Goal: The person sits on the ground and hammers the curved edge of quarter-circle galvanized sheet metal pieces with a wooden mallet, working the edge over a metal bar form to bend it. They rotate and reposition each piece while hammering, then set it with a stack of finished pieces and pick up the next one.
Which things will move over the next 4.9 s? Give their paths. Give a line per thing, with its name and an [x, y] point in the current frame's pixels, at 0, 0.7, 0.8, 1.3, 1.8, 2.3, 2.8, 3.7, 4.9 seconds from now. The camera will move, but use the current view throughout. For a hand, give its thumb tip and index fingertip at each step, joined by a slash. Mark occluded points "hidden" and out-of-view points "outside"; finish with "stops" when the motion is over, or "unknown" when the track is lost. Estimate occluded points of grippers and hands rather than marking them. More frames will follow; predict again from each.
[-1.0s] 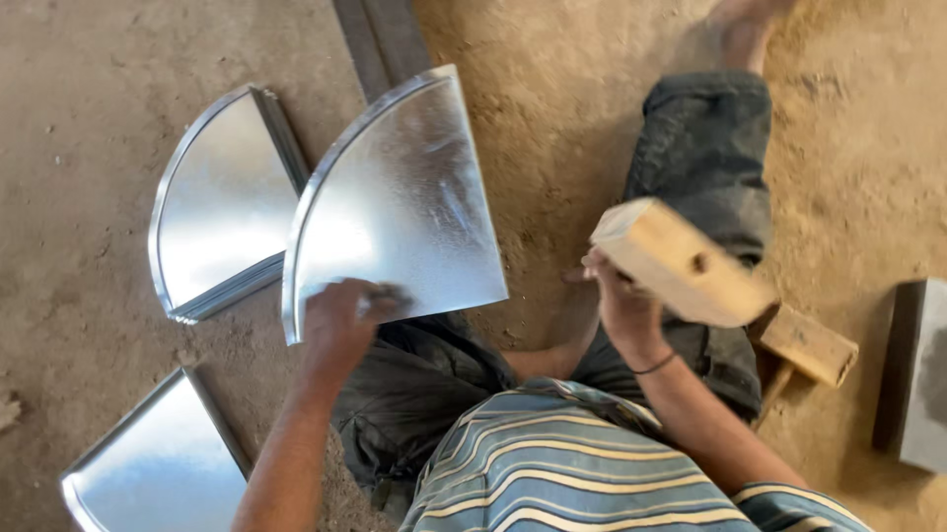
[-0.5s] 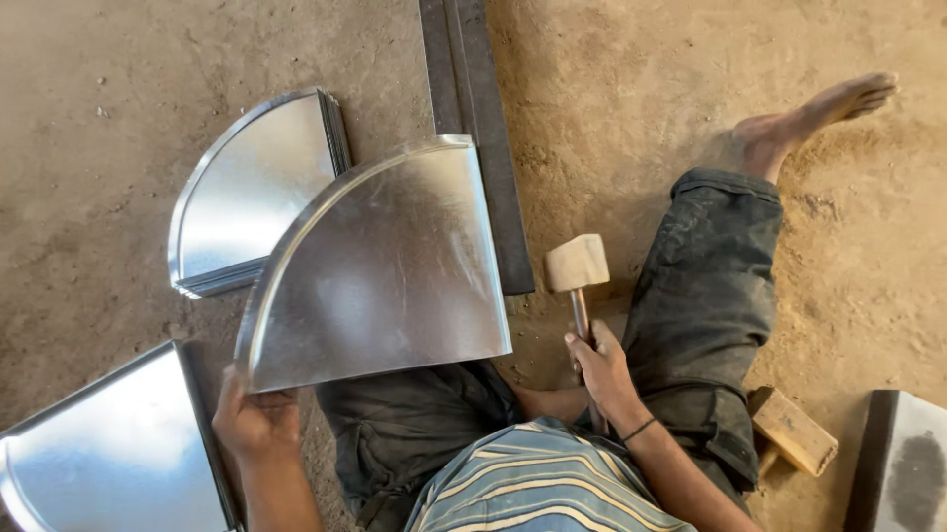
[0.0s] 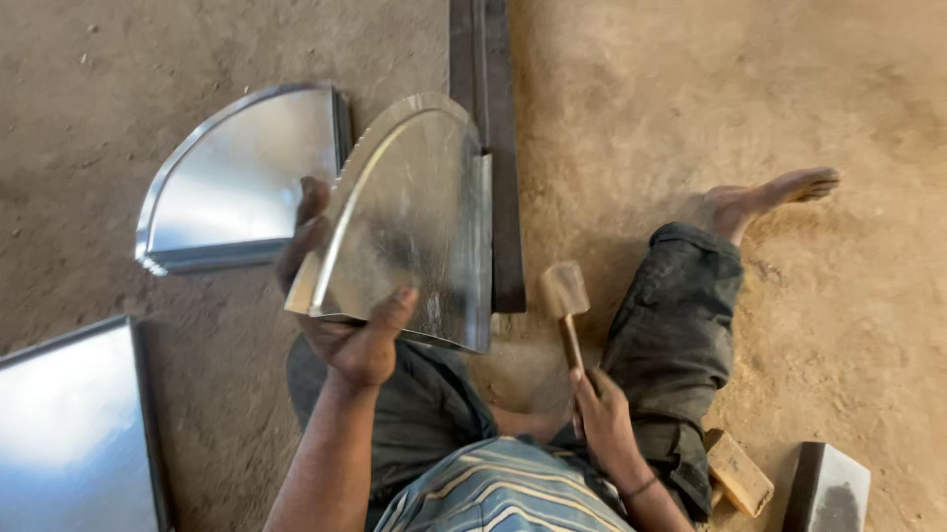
quarter-circle galvanized metal sheet: [407, 229] [455, 185] [458, 181] [461, 182] [457, 181] [449, 171] [453, 182] [465, 202] [468, 219]
wooden mallet: [568, 313] [680, 143] [800, 109] [561, 131] [664, 160] [558, 271] [591, 308] [575, 236] [552, 153]
left hand: [398, 289]/[322, 243] [470, 243]/[409, 202] [472, 244]/[412, 208] [481, 258]/[433, 226] [470, 243]/[417, 206] [456, 224]/[397, 183] [460, 223]/[404, 180] [473, 280]/[418, 249] [475, 294]/[433, 264]
right hand: [572, 371]/[568, 390] [626, 287]/[609, 287] [630, 247]/[614, 240] [571, 220]/[563, 243] [608, 288]/[590, 302] [588, 366]/[579, 375] [578, 395]/[569, 410] [564, 327]/[556, 344] [543, 250]/[541, 265]

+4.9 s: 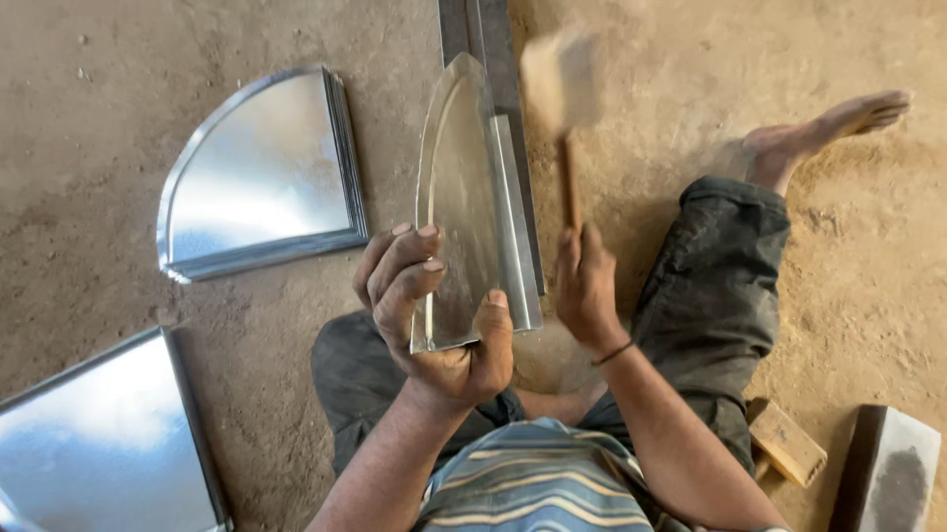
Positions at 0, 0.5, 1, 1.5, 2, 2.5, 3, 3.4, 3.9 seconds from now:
quarter-circle galvanized metal sheet: [469, 210] [461, 166] [467, 153] [432, 248] [473, 289] [432, 141] [484, 130] [483, 118] [482, 109]
wooden mallet: [565, 115] [572, 176] [558, 264] [650, 288] [659, 322] [641, 244] [747, 94] [576, 78] [607, 62]
left hand: [486, 288]/[435, 264] [465, 230]/[411, 194] [470, 201]/[415, 158] [301, 415]/[271, 279] [400, 290]/[400, 310] [429, 230]/[425, 218] [496, 222]/[459, 171] [495, 210]/[466, 160] [483, 179]/[456, 114]
right hand: [563, 222]/[563, 236] [586, 306]/[588, 327] [593, 368]/[598, 382] [603, 367]/[605, 370] [586, 304]/[589, 317] [577, 312]/[576, 322] [624, 168]/[603, 202] [580, 173]/[570, 206] [593, 220]/[583, 236]

